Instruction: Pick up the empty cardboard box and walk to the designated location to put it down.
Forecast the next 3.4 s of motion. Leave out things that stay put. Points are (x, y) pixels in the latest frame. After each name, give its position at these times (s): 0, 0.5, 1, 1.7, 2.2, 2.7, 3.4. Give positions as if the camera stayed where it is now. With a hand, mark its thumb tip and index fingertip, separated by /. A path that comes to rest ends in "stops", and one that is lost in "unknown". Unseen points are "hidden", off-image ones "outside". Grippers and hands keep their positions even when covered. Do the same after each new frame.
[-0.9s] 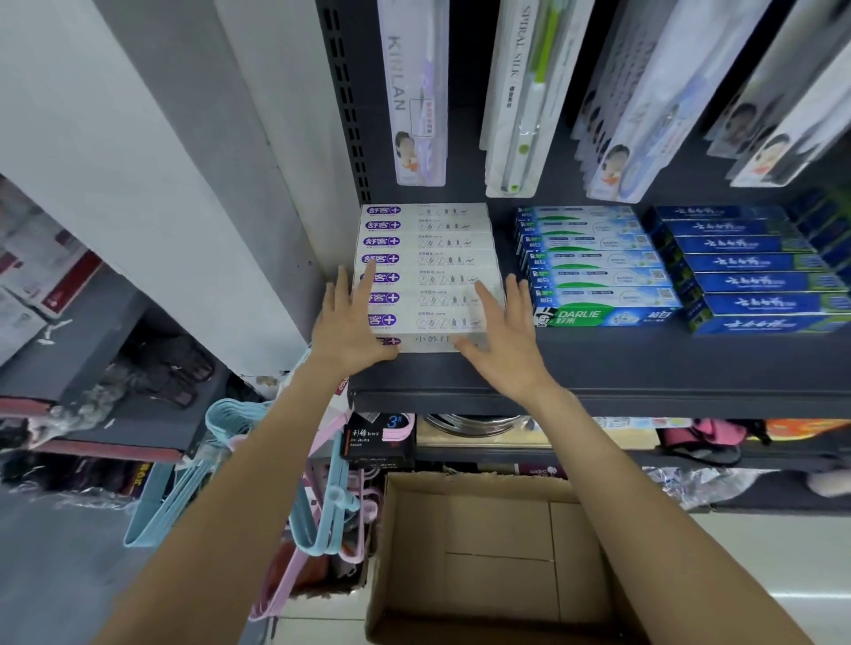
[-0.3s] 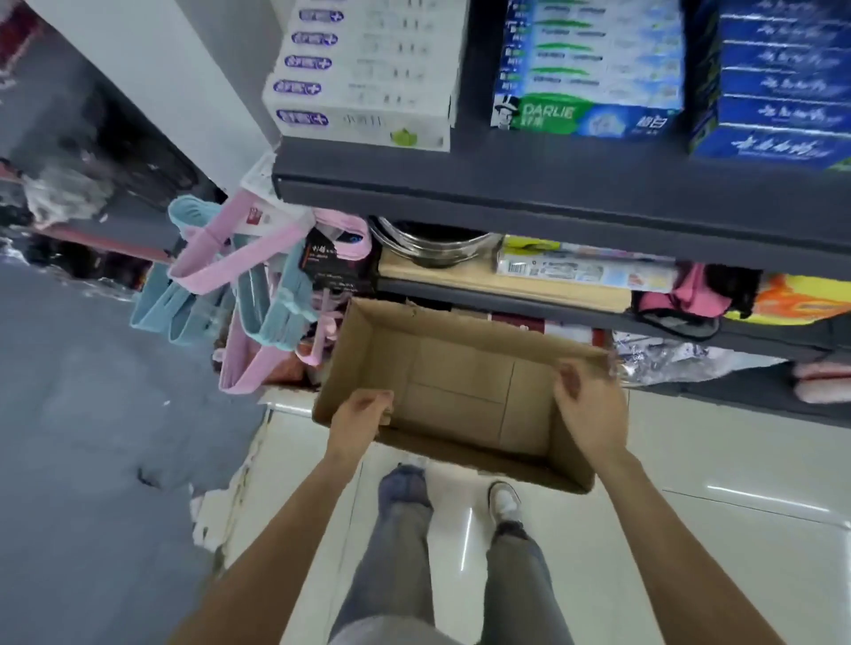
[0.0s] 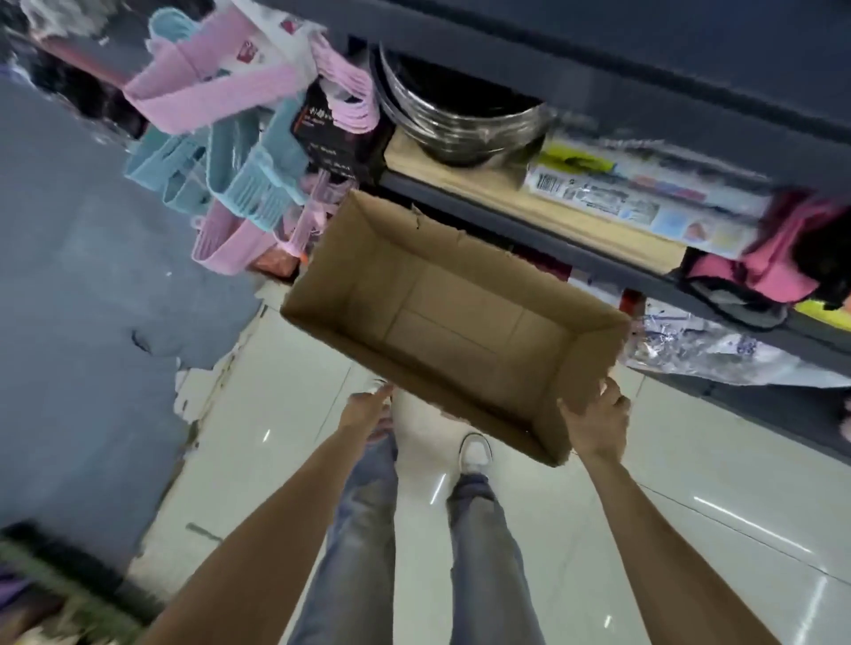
empty brown cardboard box: (455, 328) (460, 341) outside outside outside outside outside
left hand: (395, 384)/(392, 402) (392, 430)/(374, 393) outside outside outside outside outside
right hand: (556, 400)/(603, 384) (589, 458)/(604, 413) outside/(566, 616) outside outside outside outside

